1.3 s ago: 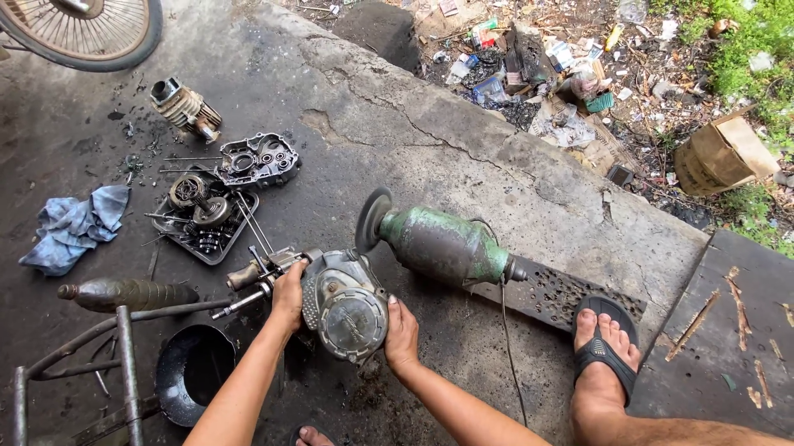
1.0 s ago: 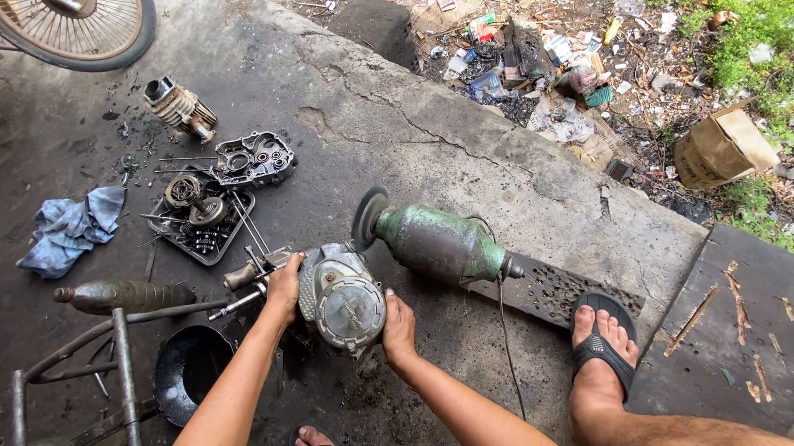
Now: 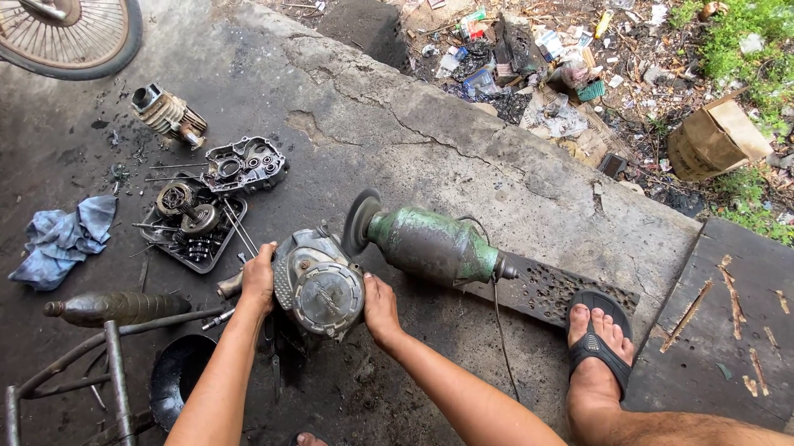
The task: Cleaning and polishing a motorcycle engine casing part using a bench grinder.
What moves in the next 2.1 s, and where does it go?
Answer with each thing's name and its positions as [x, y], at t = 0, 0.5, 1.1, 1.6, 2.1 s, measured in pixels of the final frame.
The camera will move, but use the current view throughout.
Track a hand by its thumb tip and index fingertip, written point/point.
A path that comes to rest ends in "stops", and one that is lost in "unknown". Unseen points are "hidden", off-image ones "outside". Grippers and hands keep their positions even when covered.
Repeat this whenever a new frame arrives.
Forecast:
metal engine casing with round cover: [319, 284] [316, 275] [335, 305] [334, 311] [316, 296]
left hand: [270, 243]/[286, 257] [276, 225]/[283, 239] [296, 251]/[286, 266] [281, 271]/[288, 261] [260, 260]/[276, 271]
right hand: [369, 273]/[361, 284] [365, 273]/[352, 281] [384, 304]/[367, 312] [393, 294]/[381, 289] [376, 293]/[367, 292]

